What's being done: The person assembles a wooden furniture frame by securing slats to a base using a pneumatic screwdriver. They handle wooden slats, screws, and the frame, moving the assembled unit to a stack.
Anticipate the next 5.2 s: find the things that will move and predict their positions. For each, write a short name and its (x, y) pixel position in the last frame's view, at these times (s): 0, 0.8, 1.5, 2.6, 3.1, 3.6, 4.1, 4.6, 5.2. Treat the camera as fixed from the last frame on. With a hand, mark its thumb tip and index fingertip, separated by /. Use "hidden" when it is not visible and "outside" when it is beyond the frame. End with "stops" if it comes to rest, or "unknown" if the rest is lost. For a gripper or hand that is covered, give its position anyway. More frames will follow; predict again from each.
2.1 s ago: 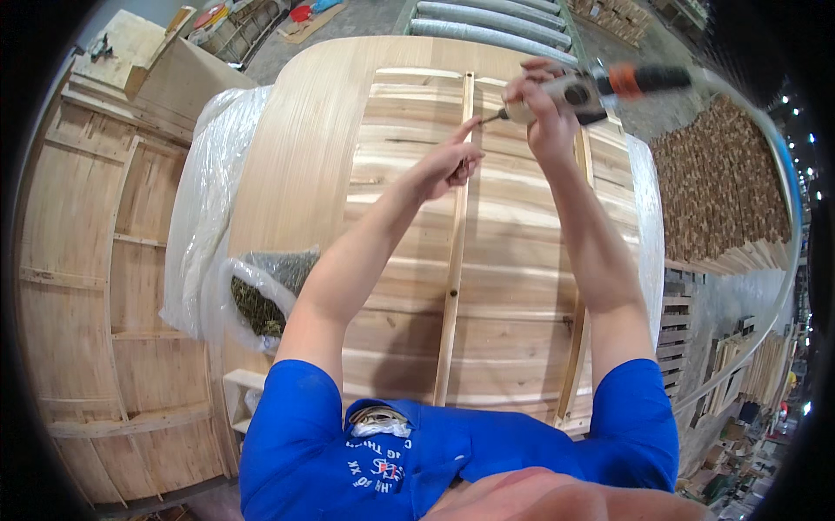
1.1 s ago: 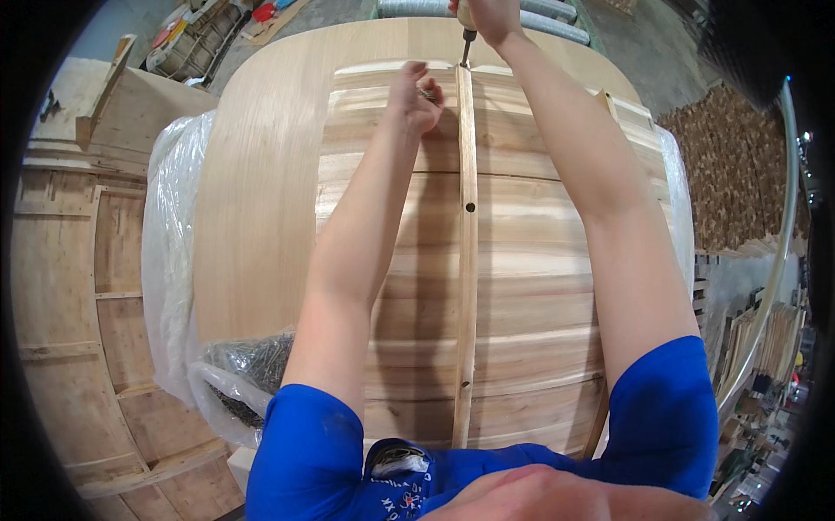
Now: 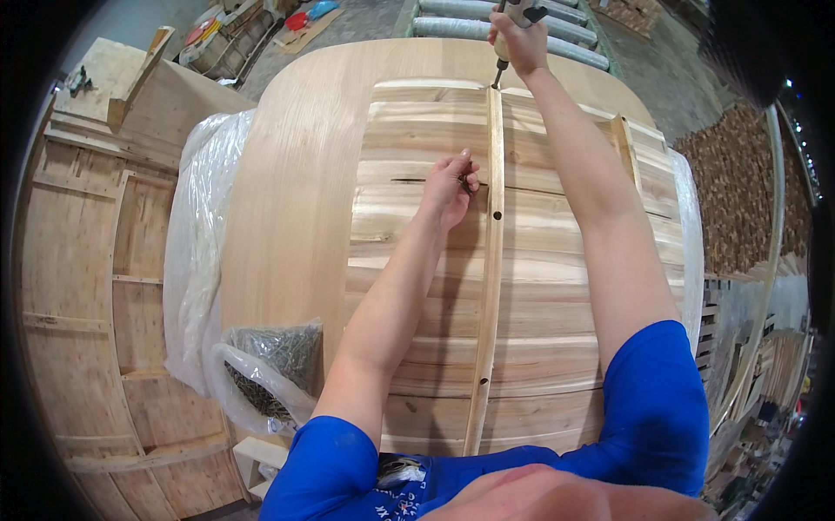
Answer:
pneumatic screwdriver: (515, 16) hidden hidden hidden hidden hidden (782, 371) (770, 233) (733, 212)
handful of dark screws: (465, 180) (428, 479) hidden hidden hidden hidden hidden hidden (623, 289)
left hand: (465, 151)/(466, 158) (422, 451)/(439, 450) outside outside outside (659, 490)/(665, 475) (697, 364)/(697, 317) (684, 281)/(676, 244) (631, 273)/(628, 265)

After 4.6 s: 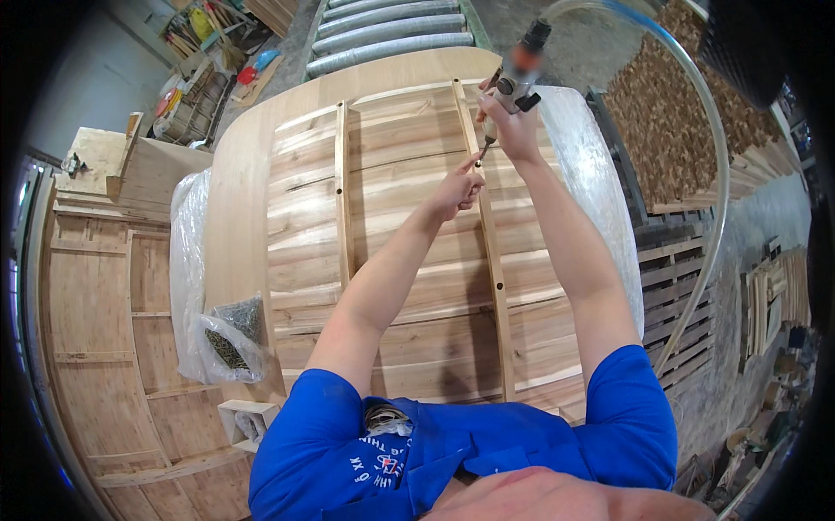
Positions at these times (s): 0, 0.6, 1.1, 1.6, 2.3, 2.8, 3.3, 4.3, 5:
pneumatic screwdriver: (511, 86) (478, 99) (540, 311) outside outside outside hidden outside (530, 446)
handful of dark screws: hidden (434, 211) (423, 261) (395, 382) hidden hidden hidden hidden hidden
small metal screw: hidden hidden hidden hidden hidden hidden hidden (430, 327) (426, 281)
left hand: (484, 183)/(479, 156) (430, 196)/(435, 191) (417, 240)/(423, 229) (382, 361)/(390, 362) (242, 423)/(249, 428) (248, 447)/(247, 440) (250, 451)/(251, 449) (408, 332)/(415, 322) (427, 262)/(433, 250)
right hand: (482, 98)/(484, 92) (456, 117)/(458, 116) (495, 237)/(498, 192) (510, 515)/(509, 482) outside outside outside outside/(567, 515) (523, 377)/(533, 320)

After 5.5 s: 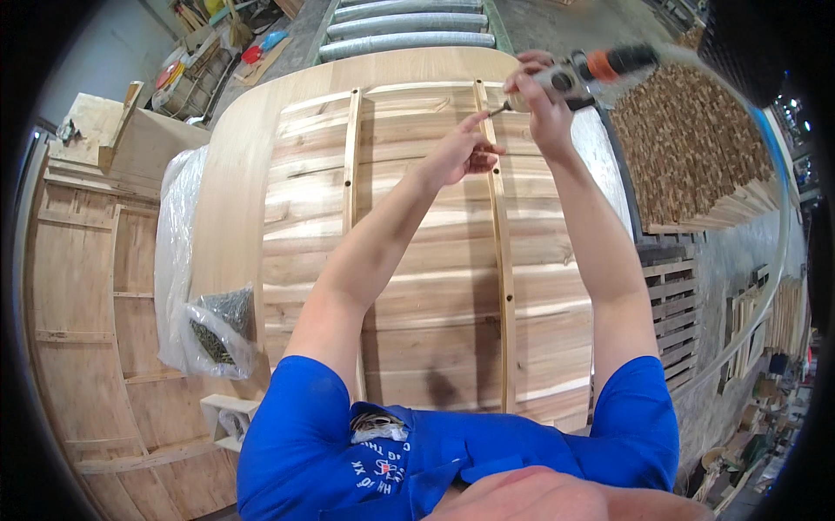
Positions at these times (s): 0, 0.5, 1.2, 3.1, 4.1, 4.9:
pneumatic screwdriver: (564, 81) (492, 46) (485, 61) (618, 317) stops
slatted wooden panel with two rails: (424, 237) (424, 237) (424, 237) (425, 236) (415, 121) (412, 64)
small metal screw: (488, 116) (477, 77) (476, 80) hidden hidden hidden
left hand: (484, 143)/(486, 116) (479, 91)/(480, 73) (475, 144)/(478, 127) (378, 414)/(358, 389) (346, 184)/(340, 156) (360, 114)/(335, 89)
right hand: (521, 77)/(518, 67) (480, 29)/(482, 26) (462, 29)/(465, 25) (519, 413)/(540, 383) (486, 187)/(485, 161) (455, 108)/(456, 95)

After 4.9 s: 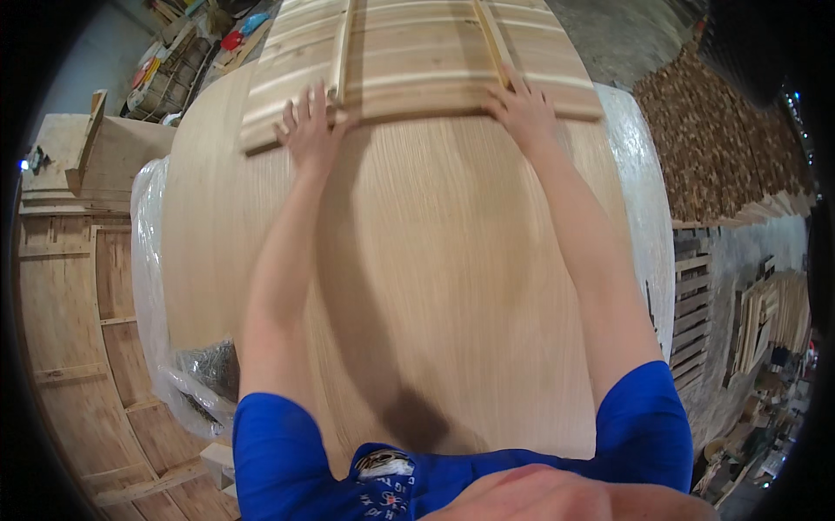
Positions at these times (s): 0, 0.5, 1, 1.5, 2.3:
slatted wooden panel with two rails: (417, 46) outside stops
left hand: (352, 118)/(312, 84) (480, 308)/(465, 264) (487, 480)/(487, 458) (524, 473)/(519, 453) (660, 451)/(658, 439)
right hand: (490, 107)/(491, 88) (508, 281)/(520, 243) (537, 490)/(553, 474) outside outside

